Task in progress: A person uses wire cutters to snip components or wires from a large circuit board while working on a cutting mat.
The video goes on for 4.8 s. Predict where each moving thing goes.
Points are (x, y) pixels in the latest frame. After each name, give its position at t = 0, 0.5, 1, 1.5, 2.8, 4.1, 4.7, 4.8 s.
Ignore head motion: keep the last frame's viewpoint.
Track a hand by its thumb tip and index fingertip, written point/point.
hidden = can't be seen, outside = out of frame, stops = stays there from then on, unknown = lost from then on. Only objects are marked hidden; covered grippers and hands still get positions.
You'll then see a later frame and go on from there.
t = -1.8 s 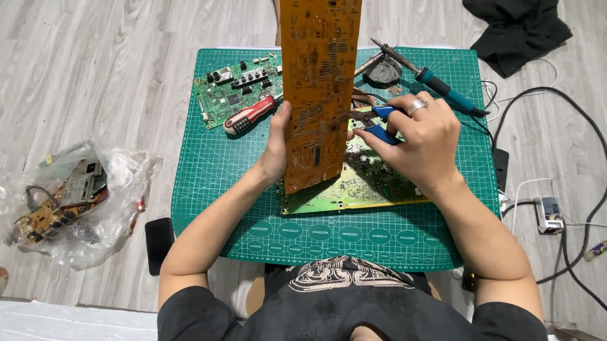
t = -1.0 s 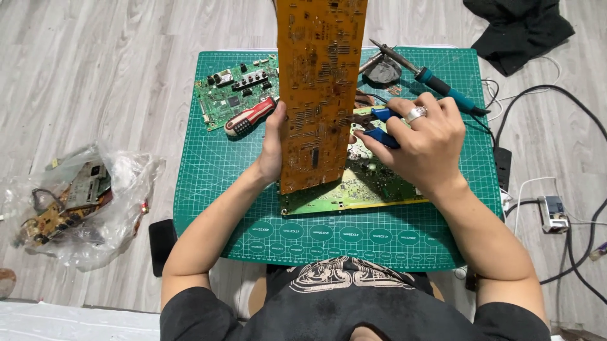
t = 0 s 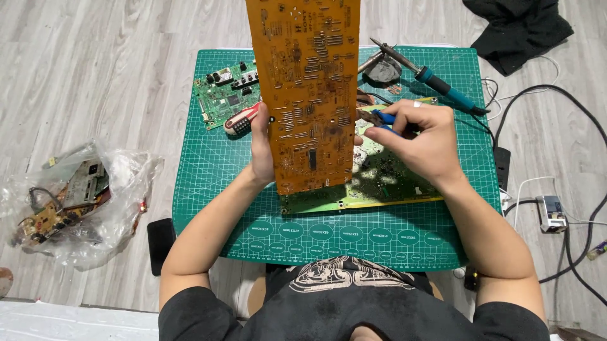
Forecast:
left hand: (271, 93)/(331, 94) (276, 123)/(315, 96) (277, 126)/(326, 92) (284, 130)/(326, 97) (283, 137)/(327, 105) (283, 131)/(316, 104) (271, 120)/(320, 97) (272, 117)/(321, 95)
right hand: (367, 130)/(394, 147) (363, 122)/(397, 140) (359, 124)/(392, 142) (364, 125)/(398, 144) (370, 127)/(398, 146) (364, 129)/(395, 143) (362, 119)/(401, 135) (363, 120)/(404, 136)

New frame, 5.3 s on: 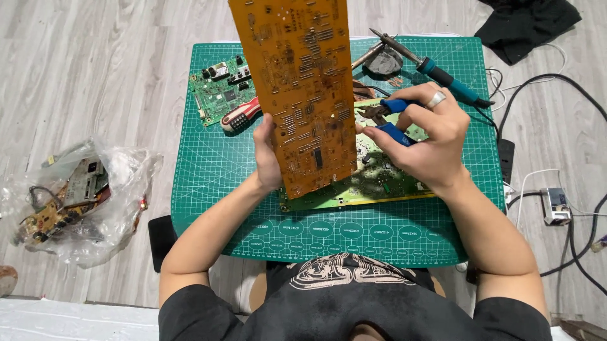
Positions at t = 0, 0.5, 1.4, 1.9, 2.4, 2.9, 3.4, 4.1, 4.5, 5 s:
long orange and green circuit board: (303, 83) (304, 84) (307, 85) (301, 88) (301, 87) (296, 90) (296, 88) (377, 92) (398, 142) (402, 148)
blue-handled wire cutters: (388, 117) (384, 118) (388, 122) (382, 122) (386, 121) (378, 123) (375, 122) (433, 140) (394, 86) (396, 89)
left hand: (271, 117)/(323, 92) (276, 125)/(310, 101) (278, 127)/(313, 101) (271, 127)/(310, 104) (272, 129)/(307, 105) (291, 145)/(323, 119) (308, 141)/(345, 123) (343, 147)/(291, 70) (367, 175)/(324, 105) (367, 171)/(329, 101)
right hand: (364, 123)/(400, 137) (362, 124)/(400, 136) (364, 127)/(401, 138) (361, 127)/(394, 131) (363, 127)/(395, 134) (359, 130)/(394, 142) (358, 125)/(390, 146) (440, 101)/(431, 88) (434, 101)/(428, 89) (424, 123)/(423, 116)

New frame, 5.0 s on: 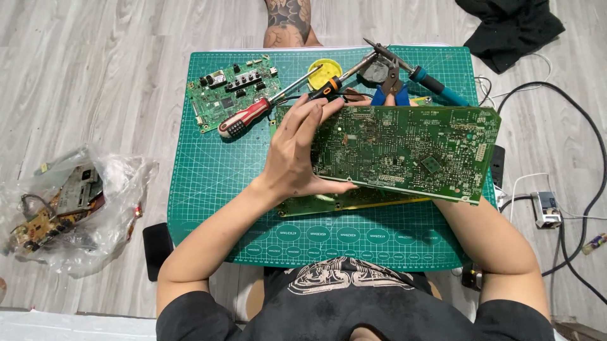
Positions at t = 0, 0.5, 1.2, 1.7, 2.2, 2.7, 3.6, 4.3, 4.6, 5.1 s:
long orange and green circuit board: (396, 152) (398, 153) (398, 147) (390, 122) (334, 91) (326, 96) (328, 98) (336, 99) (338, 99) (344, 97)
blue-handled wire cutters: (391, 93) (393, 94) (394, 89) (406, 168) (399, 119) (386, 141) (378, 146) (384, 139) (393, 125) (395, 103)
left hand: (362, 175)/(323, 108) (363, 178)/(327, 106) (358, 191)/(313, 87) (353, 178)/(303, 74) (298, 142)/(346, 119) (298, 108)/(342, 104) (297, 117)/(339, 112) (301, 132)/(344, 126) (303, 138)/(351, 136) (306, 140)/(349, 138)
right hand: (419, 127)/(417, 120) (412, 142)/(413, 135) (395, 126)/(401, 119) (374, 130)/(386, 122) (360, 122)/(370, 125) (361, 127)/(378, 149) (358, 130)/(374, 151) (361, 129)/(381, 152) (361, 127)/(376, 143) (359, 135)/(393, 132)

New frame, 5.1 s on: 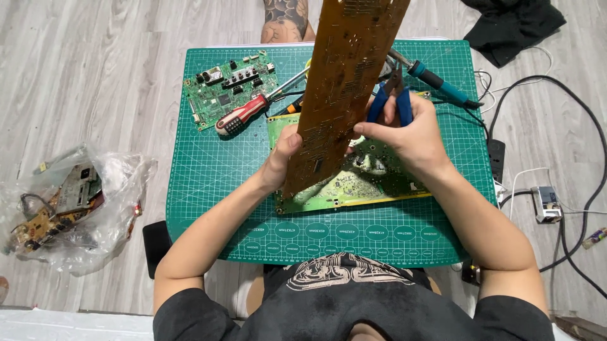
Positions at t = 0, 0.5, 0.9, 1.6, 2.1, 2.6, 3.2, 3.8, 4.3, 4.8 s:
long orange and green circuit board: (341, 90) (339, 90) (331, 90) (332, 93) (330, 91) (321, 91) (305, 90) (297, 98) (286, 99) (290, 116)
blue-handled wire cutters: (393, 97) (393, 97) (389, 104) (391, 120) (390, 121) (384, 113) (379, 110) (379, 110) (369, 110) (370, 111)
left hand: (303, 133)/(347, 132) (295, 131)/(339, 110) (290, 110)/(342, 107) (269, 106)/(345, 118) (270, 120)/(343, 105) (262, 110)/(339, 97) (255, 102)/(339, 89) (255, 117)/(317, 104) (243, 122)/(324, 94) (246, 128)/(321, 85)
right hand: (357, 129)/(391, 126) (351, 133)/(393, 124) (361, 139)/(396, 133) (353, 153)/(394, 148) (353, 151)/(393, 152) (356, 141)/(386, 145) (346, 137)/(377, 142) (345, 138)/(379, 140) (352, 140)/(379, 135) (352, 139)/(377, 134)

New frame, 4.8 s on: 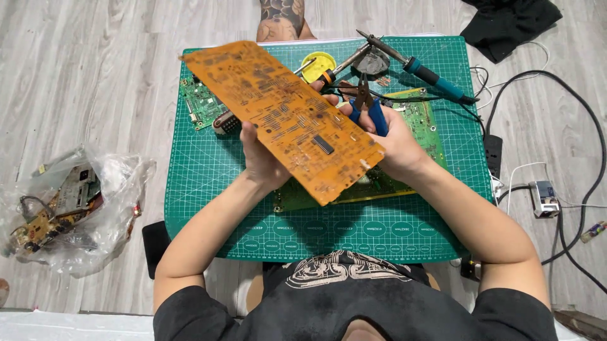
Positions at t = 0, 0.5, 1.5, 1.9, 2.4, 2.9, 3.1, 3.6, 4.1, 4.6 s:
long orange and green circuit board: (286, 116) (289, 107) (257, 88) (260, 89) (255, 90) (242, 85) (243, 85) (221, 86) (217, 95) (225, 89)
blue-handled wire cutters: (367, 109) (372, 102) (385, 95) (366, 123) (352, 129) (346, 133) (346, 136) (347, 139) (347, 141) (348, 148)
left hand: (242, 128)/(317, 83) (240, 109)/(302, 96) (222, 101)/(280, 61) (228, 119)/(288, 67) (238, 133)/(285, 69) (232, 138)/(268, 61) (233, 138)/(271, 61) (248, 153)/(264, 68) (265, 164)/(277, 76) (251, 156)/(274, 67)
right hand: (349, 137)/(374, 132) (348, 123)/(361, 121) (357, 124)/(389, 124) (350, 133)/(368, 131) (342, 139)/(356, 137) (342, 144)/(353, 139) (340, 147)/(351, 140) (345, 149)/(354, 140) (343, 147)/(357, 143) (343, 155)/(348, 155)

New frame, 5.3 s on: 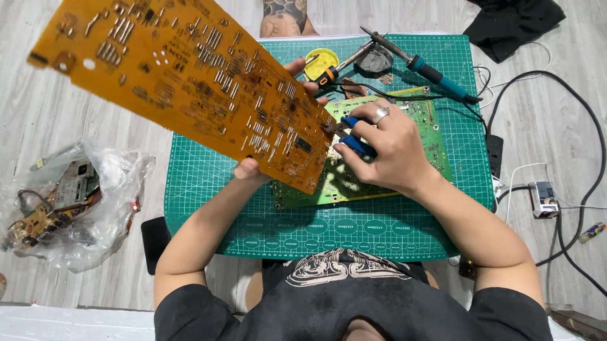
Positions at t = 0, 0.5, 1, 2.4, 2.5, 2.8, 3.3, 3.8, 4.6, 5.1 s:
long orange and green circuit board: (213, 87) (216, 90) (220, 82) (218, 92) (216, 92) (224, 87) (229, 83) (220, 87) (218, 84) (230, 82)
blue-handled wire cutters: (351, 134) (351, 141) (342, 152) (346, 138) (347, 139) (349, 141) (347, 147) (347, 136) (350, 134) (350, 130)
left hand: (255, 166)/(275, 61) (259, 167)/(278, 62) (229, 143)/(265, 56) (253, 162)/(278, 70) (253, 163)/(279, 70) (255, 158)/(281, 69) (232, 141)/(267, 57) (256, 155)/(274, 67) (239, 161)/(274, 64) (226, 148)/(273, 63)
right hand: (339, 143)/(355, 137) (344, 147)/(350, 150) (346, 136)/(343, 174) (337, 144)/(358, 145) (339, 146)/(355, 145) (345, 149)/(344, 152) (352, 139)/(361, 167) (337, 144)/(361, 145) (339, 140)/(367, 154) (338, 138)/(368, 143)

